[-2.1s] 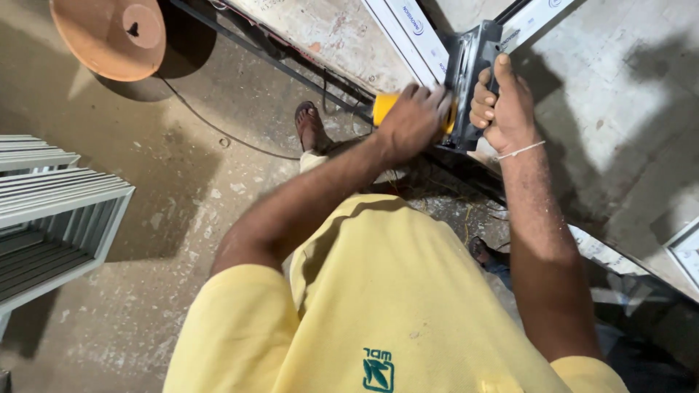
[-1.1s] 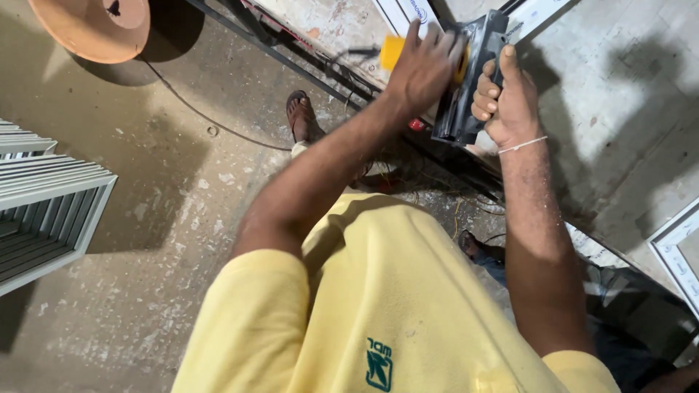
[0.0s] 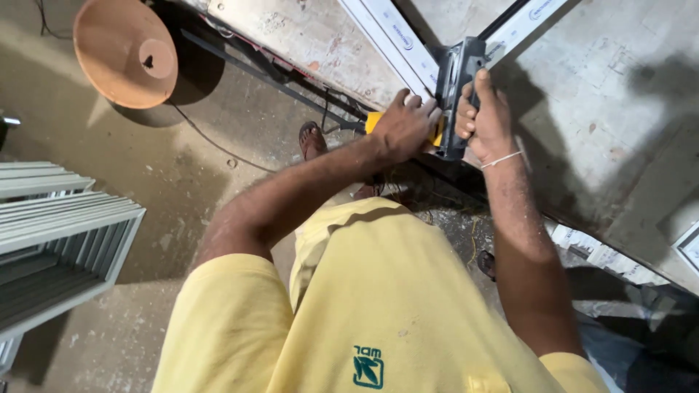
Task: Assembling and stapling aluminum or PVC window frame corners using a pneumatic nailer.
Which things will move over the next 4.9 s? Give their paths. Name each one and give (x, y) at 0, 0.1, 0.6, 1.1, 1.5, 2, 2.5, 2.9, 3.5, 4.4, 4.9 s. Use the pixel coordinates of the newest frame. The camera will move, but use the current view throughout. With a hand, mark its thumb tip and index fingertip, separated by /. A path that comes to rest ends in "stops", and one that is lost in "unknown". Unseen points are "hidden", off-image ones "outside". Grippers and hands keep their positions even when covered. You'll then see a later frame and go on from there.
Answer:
yellow and black power tool: (446, 109) (446, 114) (485, 223) (468, 209) (436, 95) (432, 90) (433, 112) (432, 99) (430, 116) (433, 110) (429, 109)
white PVC window frame: (450, 33) (450, 33) (456, 32) outside (450, 14) stops
left hand: (431, 156)/(432, 116) (433, 138)/(437, 97) (418, 26)/(377, 14) outside (406, 85)/(383, 66) (418, 95)/(394, 56) (416, 143)/(421, 109) (431, 115)/(429, 74) (416, 151)/(417, 124) (418, 134)/(423, 110) (414, 135)/(420, 106)
right hand: (485, 73)/(466, 95) (477, 93)/(460, 112) (513, 230)/(500, 240) (498, 225)/(480, 232) (470, 86)/(455, 107) (462, 75)/(448, 97) stops

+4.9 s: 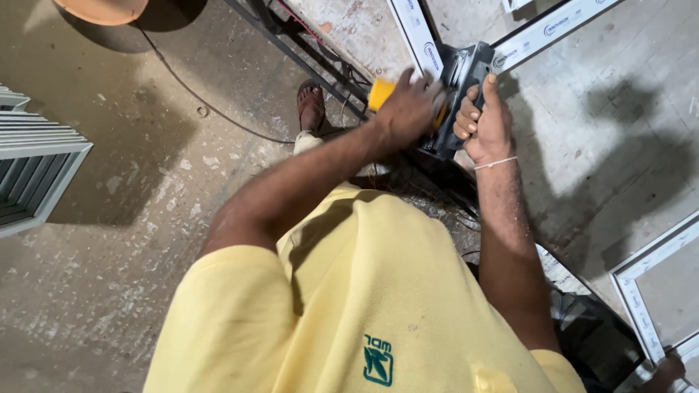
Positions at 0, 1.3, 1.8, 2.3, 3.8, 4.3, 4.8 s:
yellow and black power tool: (450, 100) (488, 171) (482, 176) (434, 110) (437, 84) (458, 96) (496, 167)
left hand: (428, 125)/(440, 96) (386, 119)/(408, 96) (400, 168)/(406, 120) (392, 117)/(403, 77) (428, 96)/(430, 52) (445, 89)/(441, 48) (414, 107)/(441, 95)
right hand: (495, 76)/(474, 96) (529, 167)/(509, 182) (531, 172)/(511, 185) (471, 123)/(448, 136) (473, 75)/(453, 99) (480, 109)/(458, 128) (535, 175)/(517, 194)

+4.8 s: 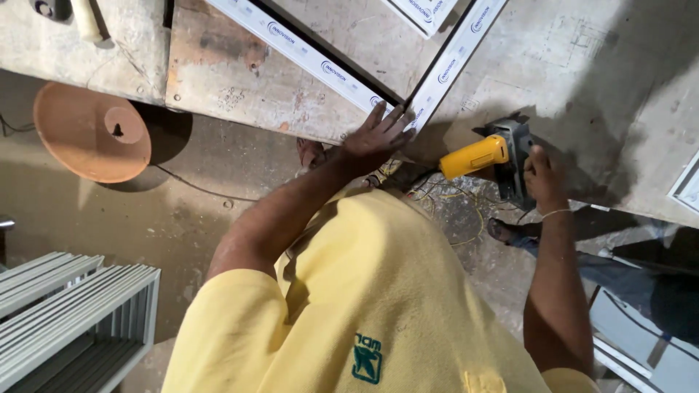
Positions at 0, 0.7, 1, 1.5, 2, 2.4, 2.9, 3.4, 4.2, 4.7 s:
yellow and black power tool: (497, 156) (501, 155) (493, 147) (513, 132) (509, 130) (497, 132) (474, 151) (443, 175) (470, 220) (461, 183)
white PVC window frame: (424, 13) outside outside outside outside outside outside outside hidden outside
white PVC window frame: (377, 52) (377, 52) (377, 52) (377, 52) (377, 52) (377, 52) outside outside hidden outside
left hand: (396, 148)/(412, 128) outside outside (400, 19)/outside (410, 82)/(431, 36) (358, 54)/(380, 14) (370, 98)/(385, 61) (532, 44)/outside unknown
right hand: (536, 148)/(529, 170) (538, 152)/(529, 166) (528, 148)/(528, 149) (553, 123)/(538, 144) (546, 118)/(529, 139) (531, 124)/(511, 143) (510, 138)/(495, 146) (463, 182)/(461, 178) (485, 220)/(466, 227) (483, 184)/(473, 191)

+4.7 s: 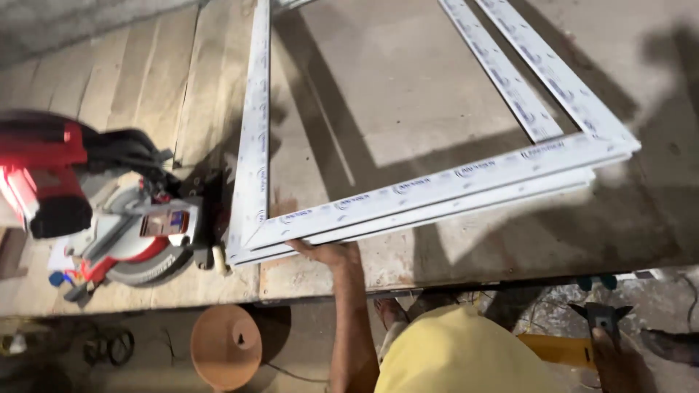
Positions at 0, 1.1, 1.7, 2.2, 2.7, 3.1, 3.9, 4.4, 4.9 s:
yellow and black power tool: (584, 344) (569, 326) (581, 391) (591, 372) (490, 292) (436, 256) (449, 266) (447, 267) (456, 274)
white PVC window frame: (399, 126) (374, 140) (329, 271) stops
white PVC window frame: (410, 109) (374, 134) (414, 164) (391, 177) (352, 213) (328, 265) stops
left hand: (288, 245)/(296, 212) (322, 256)/(332, 256) (464, 255)/(443, 227) (441, 270)/(441, 240) (437, 282)/(434, 245) (402, 268)/(381, 271) (458, 277)/(438, 263) (447, 270)/(428, 252) (473, 297)/(461, 284)
right hand: (608, 334)/(607, 348) (591, 337)/(600, 358) outside outside (518, 287)/(505, 295) (442, 234)/(446, 249) (442, 238)/(453, 253) stops

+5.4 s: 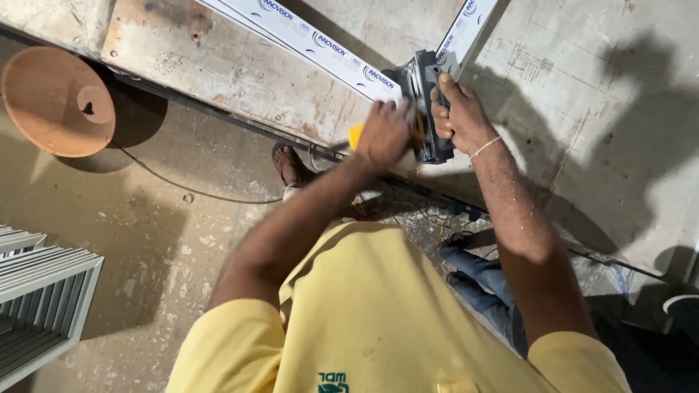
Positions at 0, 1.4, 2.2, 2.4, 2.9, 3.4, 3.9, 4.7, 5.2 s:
yellow and black power tool: (417, 115) (426, 121) (432, 254) (423, 294) (361, 291) (353, 290) (375, 212) (419, 122) (400, 136)
white PVC window frame: (344, 44) (344, 44) (344, 44) (344, 44) (344, 44) (474, 88) (476, 61) stops
white PVC window frame: (366, 38) (366, 38) (299, 8) outside outside (458, 89) (478, 58) stops
left hand: (417, 149)/(412, 112) (422, 161)/(416, 120) outside outside outside (309, 128)/(306, 129) (382, 112)/(387, 108) (421, 104)/(423, 67) (373, 149)/(400, 137)
right hand: (445, 72)/(436, 98) (450, 77)/(441, 103) (458, 260)/(448, 276) (436, 294)/(426, 307) (370, 300)/(361, 310) (369, 298)/(358, 311) (400, 244)/(375, 250) (455, 134)/(430, 141) (455, 133)/(429, 143)

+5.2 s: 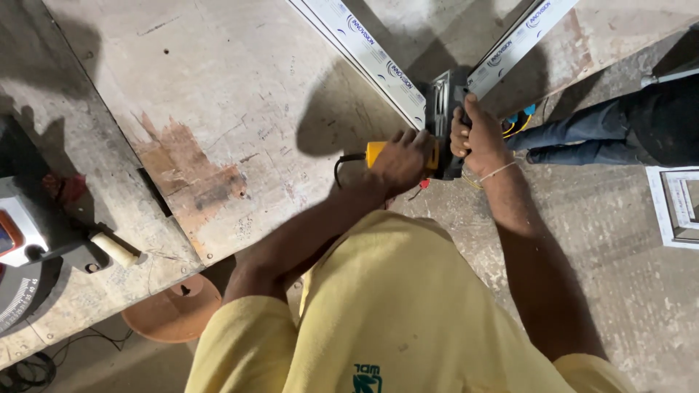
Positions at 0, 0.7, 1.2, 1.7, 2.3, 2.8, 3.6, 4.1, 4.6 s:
yellow and black power tool: (435, 136) (435, 135) (436, 116) (435, 118) (434, 131) (433, 143) (484, 262) (480, 230) (475, 208)
white PVC window frame: (437, 38) (437, 38) (437, 38) (437, 38) (437, 38) (437, 38) (413, 10) outside outside
white PVC window frame: (437, 35) (437, 35) (437, 35) (437, 35) (437, 35) (437, 35) (414, 10) outside outside
left hand: (426, 163)/(435, 136) (428, 163)/(425, 139) (425, 114)/(427, 94) (424, 115)/(430, 90) (430, 147)/(431, 115) (426, 177)/(425, 146) (456, 108)/(440, 73) (295, 188)/(279, 154) (370, 133)/(344, 95)
right hand: (471, 94)/(459, 118) (473, 97)/(461, 120) (472, 97)/(460, 119) (471, 98)/(459, 120) (471, 100)/(459, 123) (468, 102)/(457, 123) (503, 263)/(491, 280) (482, 237)/(476, 246) (480, 213)/(475, 230)

